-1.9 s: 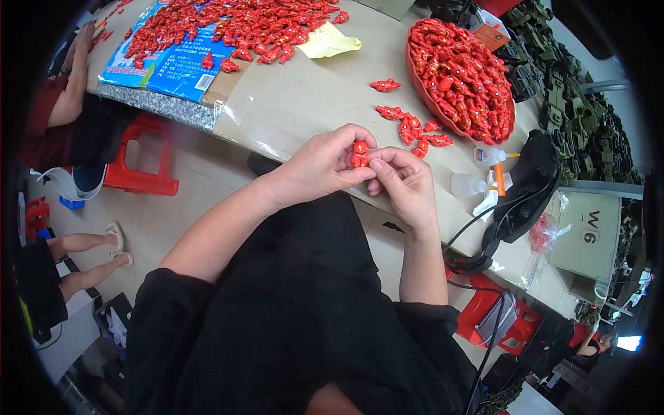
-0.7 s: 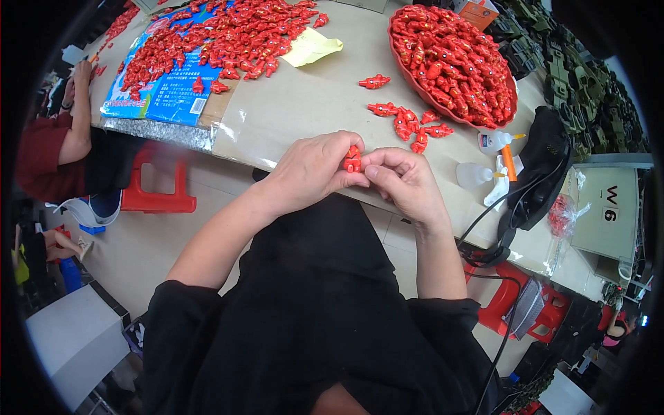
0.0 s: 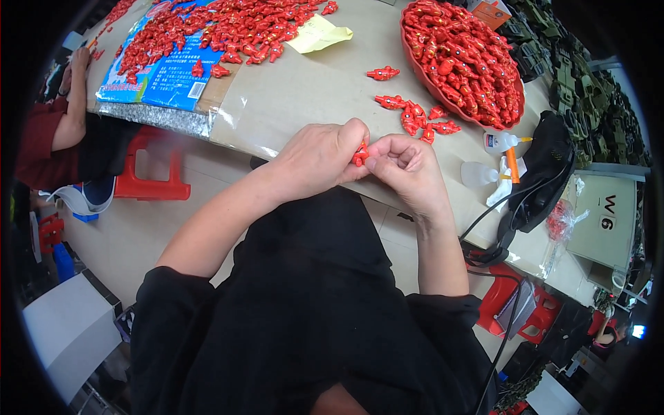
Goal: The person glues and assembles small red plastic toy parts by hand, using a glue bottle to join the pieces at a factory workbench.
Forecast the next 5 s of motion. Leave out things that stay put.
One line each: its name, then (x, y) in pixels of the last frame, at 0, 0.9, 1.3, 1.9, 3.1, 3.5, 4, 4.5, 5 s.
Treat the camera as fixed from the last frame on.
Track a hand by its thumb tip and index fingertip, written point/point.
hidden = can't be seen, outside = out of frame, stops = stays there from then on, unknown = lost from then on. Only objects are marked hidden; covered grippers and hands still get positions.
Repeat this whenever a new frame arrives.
small red plastic toy figure: (360, 155) (361, 152) (358, 152) (355, 160) (351, 151) (347, 135) (347, 134) (352, 132) (358, 135)
translucent glue bottle with yellow nozzle: (479, 174) (479, 174) (479, 174) (479, 174) (479, 174) (479, 174) (481, 174) (462, 151) (446, 137)
left hand: (364, 168)/(356, 142) (368, 166)/(357, 143) (366, 167)/(357, 142) (362, 170)/(355, 148) (359, 165)/(351, 140) (367, 152)/(351, 135) (367, 150)/(350, 132) (367, 149)/(351, 134) (373, 150)/(356, 132)
right hand: (371, 160)/(368, 158) (372, 157)/(368, 155) (371, 156)/(367, 154) (364, 166)/(364, 166) (367, 158)/(357, 156) (452, 181)/(449, 175) (475, 174)/(506, 177) (459, 156)/(464, 129) (451, 134)/(449, 122)

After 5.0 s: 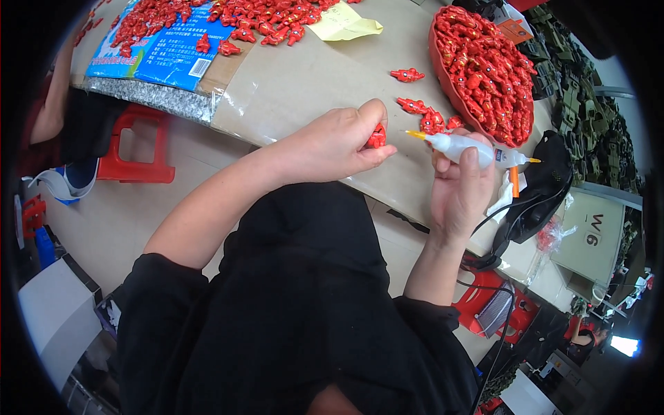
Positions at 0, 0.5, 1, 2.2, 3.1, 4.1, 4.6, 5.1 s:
translucent glue bottle with yellow nozzle: (462, 148) (454, 160) (454, 159) (452, 144) (452, 145) (485, 178) (491, 181) (491, 181)
left hand: (390, 153)/(374, 133) (387, 155)/(374, 133) (389, 155)/(375, 133) (383, 155)/(370, 135) (376, 157)/(369, 136) (384, 169)/(371, 135) (378, 166)/(380, 133) (376, 153)/(390, 131)
right hand: (474, 150)/(470, 136) (451, 159)/(463, 148) (451, 159)/(462, 146) (461, 138)/(461, 134) (452, 140)/(455, 136) (477, 181)/(496, 174) (488, 203)/(508, 206) (389, 152)/(377, 149)

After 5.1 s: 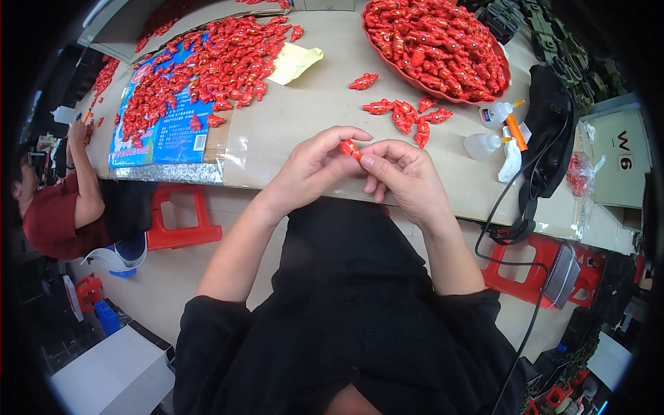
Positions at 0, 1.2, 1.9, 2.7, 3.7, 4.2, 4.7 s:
small red plastic toy figure: (351, 150) (356, 157) (357, 149) (364, 149) hidden hidden hidden
left hand: (359, 164)/(364, 140) (356, 163)/(369, 153) (356, 143)/(361, 142) (357, 142)/(361, 142) unknown
right hand: (369, 158)/(360, 159) (370, 161)/(368, 161) (377, 148)/(372, 154) (380, 153)/(375, 155) (389, 164)/(384, 165) (392, 171)/(386, 174) (374, 171)/(369, 172)

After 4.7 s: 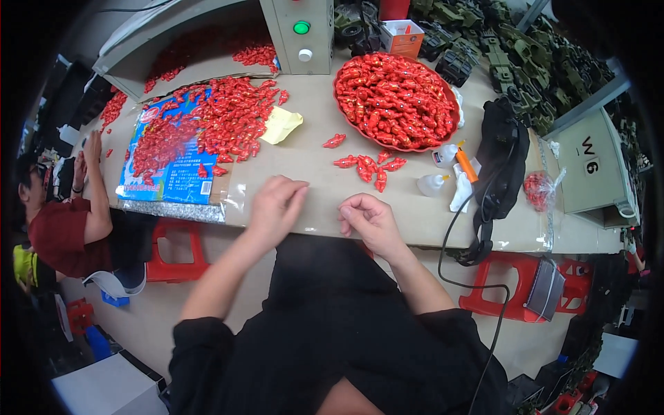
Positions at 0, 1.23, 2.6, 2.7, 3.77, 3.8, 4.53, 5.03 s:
yellow paper slip: (280, 124) (280, 124) (283, 116) (287, 118) (339, 169) (339, 172) (433, 26) (417, 27)
small red plastic toy figure: (345, 162) (345, 162) (335, 188) stops
small red plastic toy figure: (334, 141) (339, 138) (325, 157) stops
left hand: (305, 192)/(303, 190) (347, 167)/(349, 143) (288, 137)/(279, 127) (291, 135)/(287, 130) (317, 151)/(344, 155) (319, 151)/(344, 156) (310, 163)/(312, 155) (313, 180)/(318, 173)
right hand: (345, 212)/(342, 213) (386, 187)/(402, 168) (353, 182)/(357, 170) (358, 176)/(361, 163) (368, 183)/(358, 164) (371, 184)/(360, 164) (445, 23)/(444, 27) (422, 20)/(425, 21)

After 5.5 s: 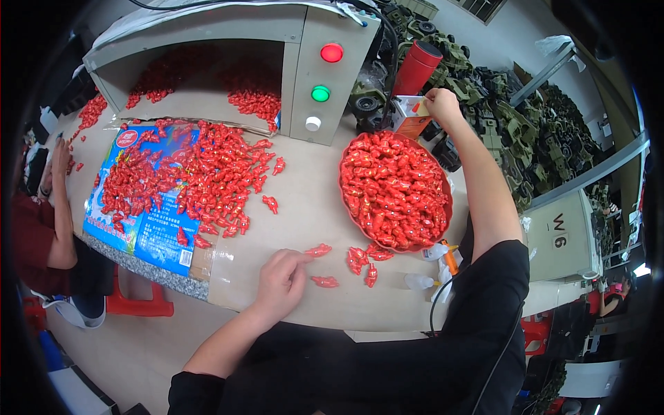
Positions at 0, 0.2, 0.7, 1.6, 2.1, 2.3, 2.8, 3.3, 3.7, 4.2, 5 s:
right hand: (427, 103)/(429, 101) (431, 104)/(432, 101) (427, 104)/(427, 101) (459, 180)/(458, 166) (346, 278)/(346, 263) (342, 279)/(339, 266) (342, 288)/(339, 274) (338, 293)/(339, 284) (336, 295)/(336, 290) stops

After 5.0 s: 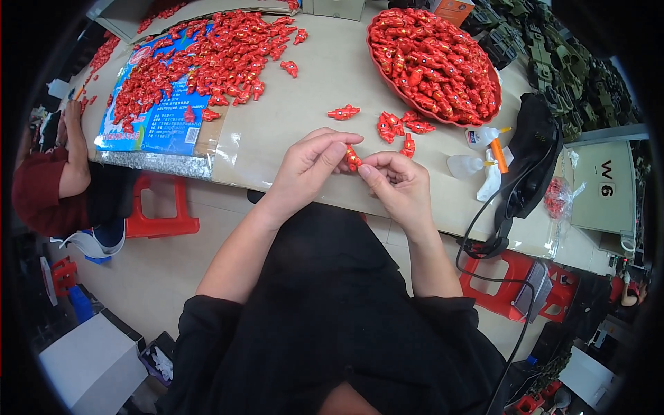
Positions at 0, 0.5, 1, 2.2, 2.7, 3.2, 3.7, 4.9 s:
small red plastic toy figure: (352, 159) (353, 155) (353, 153) (353, 163) (353, 149) outside hidden hidden
small red plastic toy figure: (343, 112) (343, 112) (343, 112) (343, 112) (343, 112) (343, 112) (343, 112) (356, 141)
left hand: (348, 153)/(360, 144) (350, 164)/(364, 140) (352, 163)/(365, 139) (356, 157)/(367, 153) (346, 140)/(351, 138) outside unknown
right hand: (365, 171)/(364, 168) (365, 167)/(364, 161) (368, 161)/(364, 159) (363, 174)/(364, 168) (370, 166)/(369, 155) (367, 169)/(367, 160) (362, 176)/(363, 171) (378, 155)/(375, 137)

